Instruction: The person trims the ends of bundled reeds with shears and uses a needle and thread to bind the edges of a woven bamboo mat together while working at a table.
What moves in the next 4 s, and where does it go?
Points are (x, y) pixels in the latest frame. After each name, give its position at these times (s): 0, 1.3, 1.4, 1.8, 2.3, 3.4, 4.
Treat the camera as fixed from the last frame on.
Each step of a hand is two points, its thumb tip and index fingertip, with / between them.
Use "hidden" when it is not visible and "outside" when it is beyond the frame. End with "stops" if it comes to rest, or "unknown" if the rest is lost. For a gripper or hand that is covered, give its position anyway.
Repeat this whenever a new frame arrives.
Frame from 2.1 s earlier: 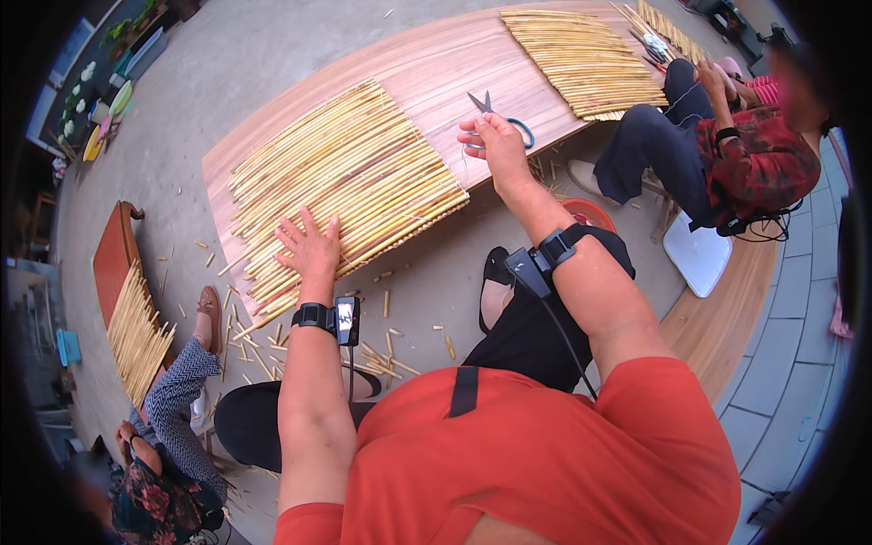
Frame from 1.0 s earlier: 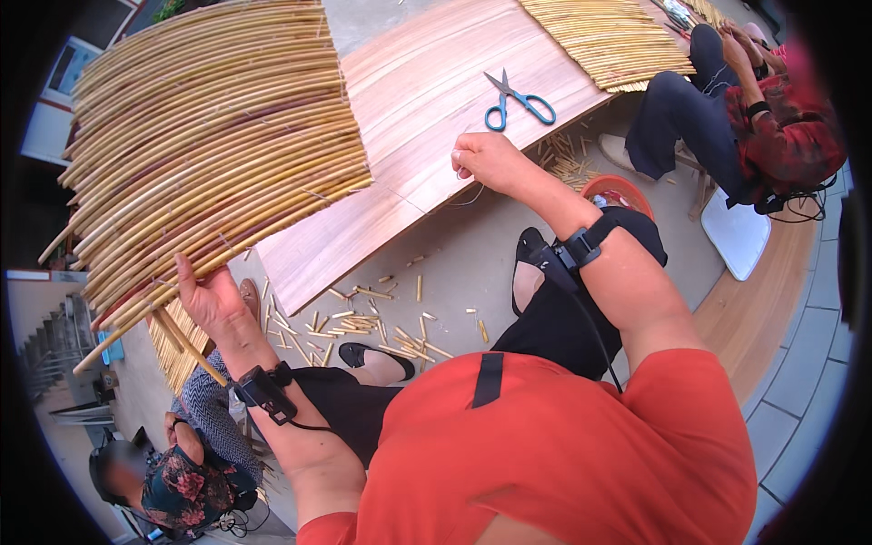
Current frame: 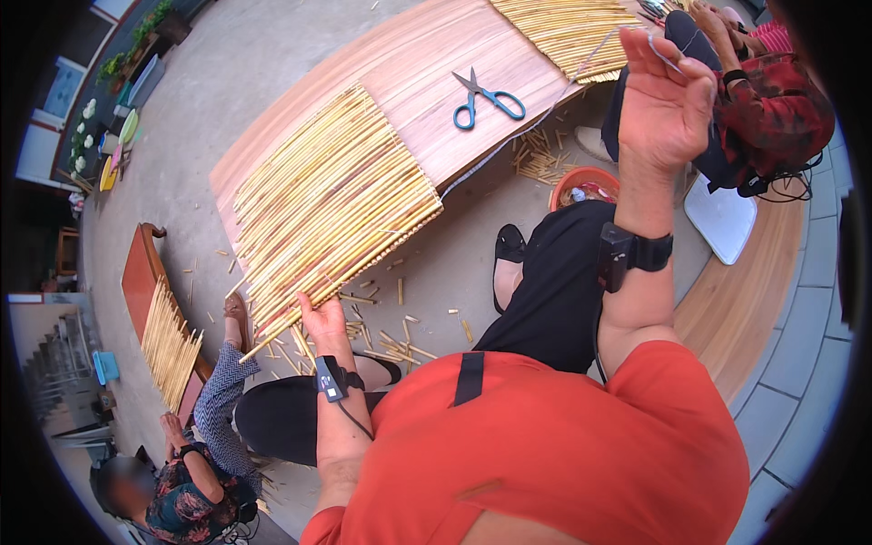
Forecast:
needle with white thread: (629, 33) (444, 184) (434, 180) (405, 155) (355, 173) (345, 106) (376, 151)
left hand: (292, 292)/(298, 276) (401, 211)/(361, 194) (400, 210)/(361, 193) (336, 223)/(303, 212) (343, 225)/(310, 215) (338, 254)/(309, 234) (335, 252)/(304, 236)
right hand: (710, 88)/(688, 65) (448, 187)/(456, 198) (438, 185)/(446, 197) (408, 157)/(413, 153) (358, 177)/(364, 174) (350, 109)/(353, 108) (375, 156)/(386, 151)

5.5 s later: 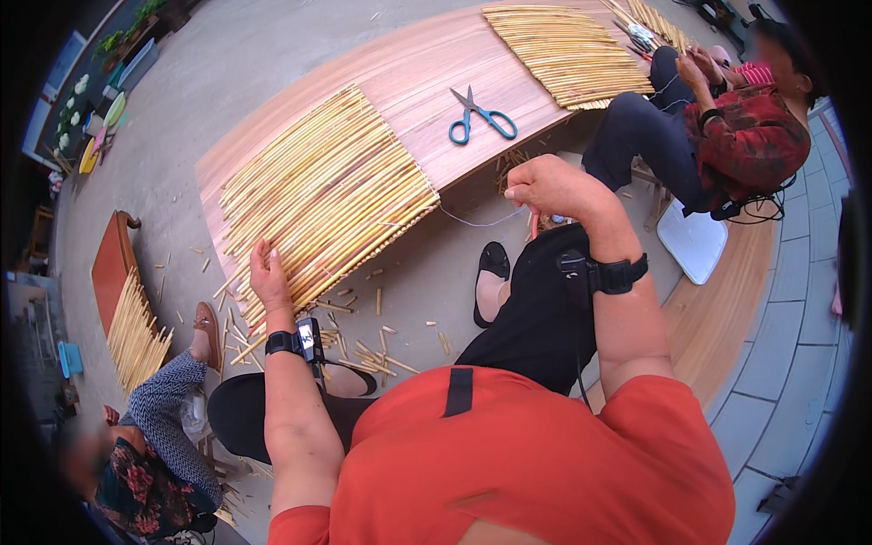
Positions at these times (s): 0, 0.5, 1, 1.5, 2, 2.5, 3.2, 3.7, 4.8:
woven reed mat: (324, 198) (318, 208) (321, 212) (321, 212) (321, 212) (320, 213) (303, 210) (300, 215) (300, 226)
needle with white thread: (510, 195) (532, 117) (559, 84) (608, 122) (553, 105) (513, 118) (618, 117) (689, 173) (372, 253)
left hand: (273, 251)/(262, 239) (265, 245)/(253, 231) (513, 279)/(516, 275) (456, 340)/(445, 338) (396, 270)/(404, 289) (344, 269)/(356, 268) (385, 274)/(350, 235) (389, 257)/(344, 229) (331, 271)/(356, 275)
right hand: (511, 196)/(526, 204) (536, 108)/(523, 122) (592, 69)/(574, 66) (617, 101)/(611, 102) (557, 105)/(555, 109) (514, 123)/(510, 135) (631, 109)/(629, 107) (702, 168)/(695, 167) (381, 248)/(382, 248)

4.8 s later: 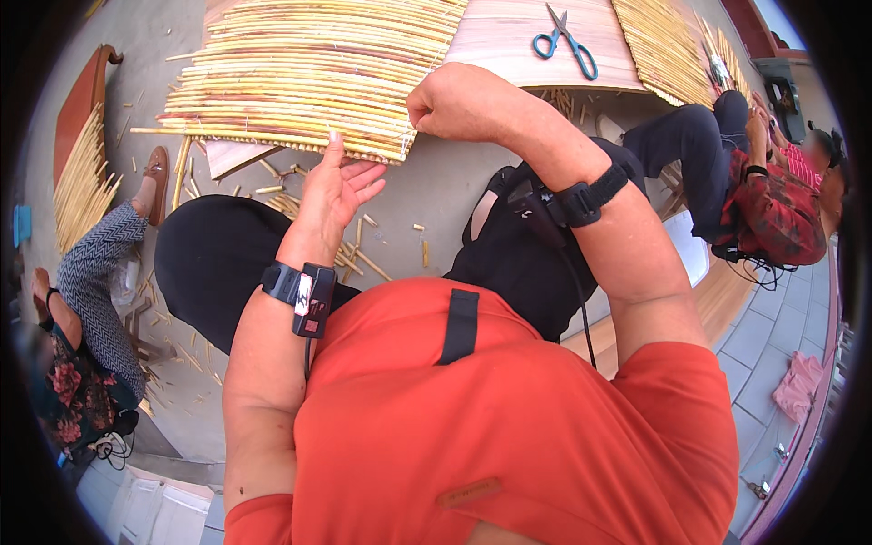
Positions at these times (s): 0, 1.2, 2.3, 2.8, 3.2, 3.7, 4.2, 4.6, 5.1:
woven reed mat: (316, 68) (310, 82) (308, 84) (307, 84) (307, 85) (308, 84) (314, 69) stops
needle with white thread: (411, 120) (412, 131) (408, 131) (408, 130) (409, 131) (410, 132) (408, 121) (430, 121) (405, 129)
left hand: (338, 130)/(362, 147) (350, 129)/(377, 140) stops
right hand: (427, 118)/(426, 119) (427, 129)/(427, 133) (423, 125)/(421, 131) (425, 125)/(420, 130) (426, 121)/(422, 127) (425, 123)/(425, 127) (422, 117)/(423, 120) (452, 123)/(449, 128) (422, 126)/(421, 130)

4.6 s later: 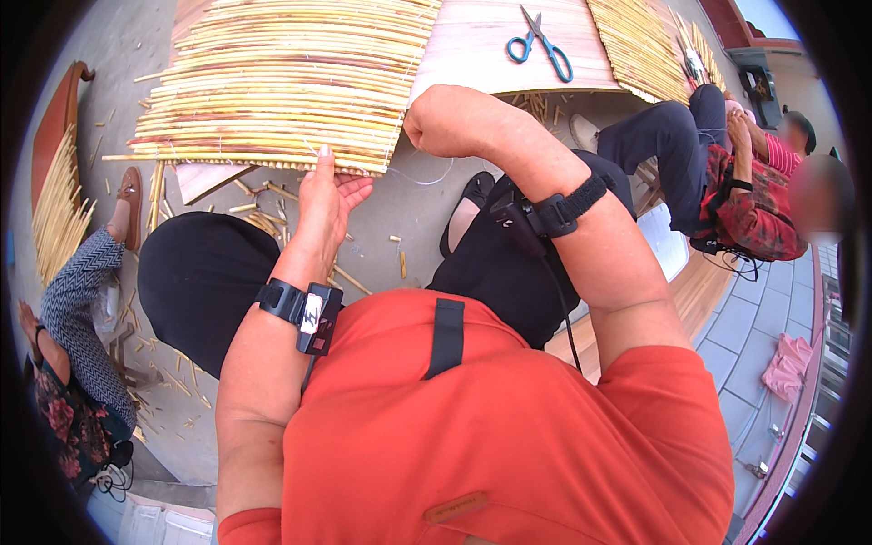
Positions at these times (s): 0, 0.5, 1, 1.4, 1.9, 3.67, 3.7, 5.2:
needle with white thread: (407, 136) (384, 145) (385, 145) (385, 147) (378, 150) hidden hidden hidden
right hand: (430, 138)/(427, 143) (400, 143)/(399, 146) (403, 142)/(400, 147) (402, 143)/(400, 148) (408, 149)/(401, 151) (391, 149)/(392, 146) (391, 148)/(392, 145) (386, 164)/(389, 158)

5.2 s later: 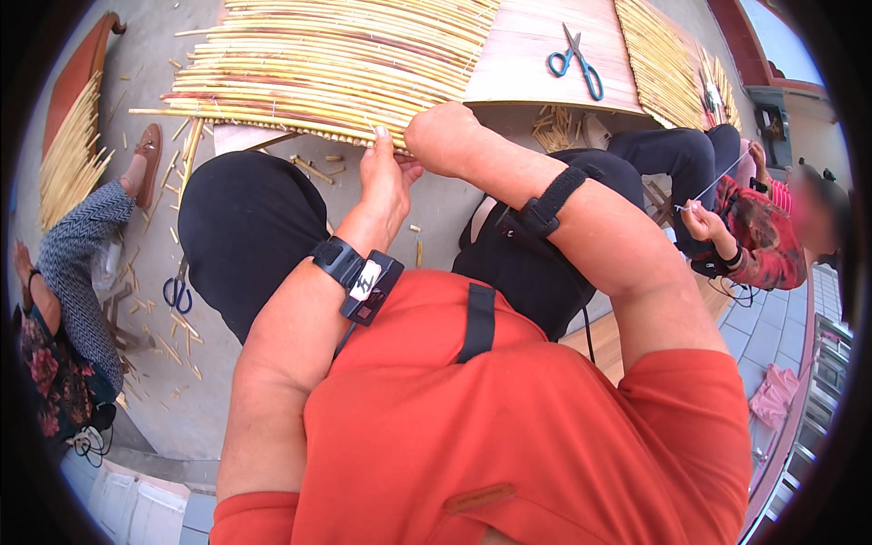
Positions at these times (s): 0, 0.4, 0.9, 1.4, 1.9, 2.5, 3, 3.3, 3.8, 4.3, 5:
woven reed mat: (334, 68) (338, 56) (340, 56) (343, 49) (338, 44) outside (411, 38) (321, 72) (308, 60) (302, 54) (308, 52)
needle with white thread: hidden hidden hidden hidden (439, 154) (649, 71) (542, 80) (386, 154) (386, 154) (386, 154) (390, 135)
left hand: (379, 127)/(403, 134) (378, 123)/(404, 133) (381, 128)/(401, 135) (379, 129)/(400, 129) (348, 116)/(361, 125) (535, 4)/outside (460, 135)/(484, 64) (346, 148)/(401, 119) (306, 164)/(341, 125) (315, 75)/(293, 48) (375, 129)/(367, 89)
right hand: (431, 151)/(434, 146) (432, 144)/(434, 139) (428, 155)/(430, 144) (422, 160)/(420, 135) (444, 106)/(421, 86) (611, 50)/(618, 51) (520, 69)/(506, 66) (487, 164)/(485, 160) (451, 150)/(449, 138) (403, 140)/(411, 132) (389, 153)/(401, 145)

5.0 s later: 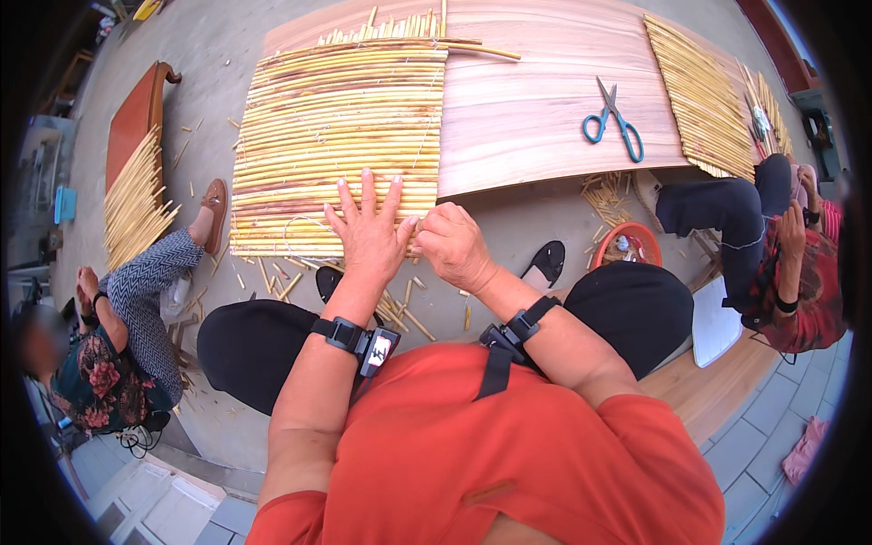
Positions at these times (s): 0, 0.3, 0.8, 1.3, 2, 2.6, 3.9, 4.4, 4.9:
woven reed mat: (341, 147) (338, 151) (337, 167) (338, 172) (337, 171) (350, 162) (346, 155) (354, 155) (359, 172)
needle with white thread: (416, 234) (413, 235) (434, 201) (834, 265) (436, 253) (446, 217) (414, 237) (400, 257) (456, 220)
left hand: (410, 218)/(399, 180) (412, 220)/(399, 182) (409, 217)/(397, 178) (406, 224)/(397, 178) (399, 228)/(385, 188) (400, 194)/(376, 167) (401, 195)/(381, 168) (394, 204)/(381, 173) (440, 304)/(448, 293)
right hand: (416, 250)/(425, 244) (414, 248)/(419, 244) (428, 187)/(435, 198) unknown

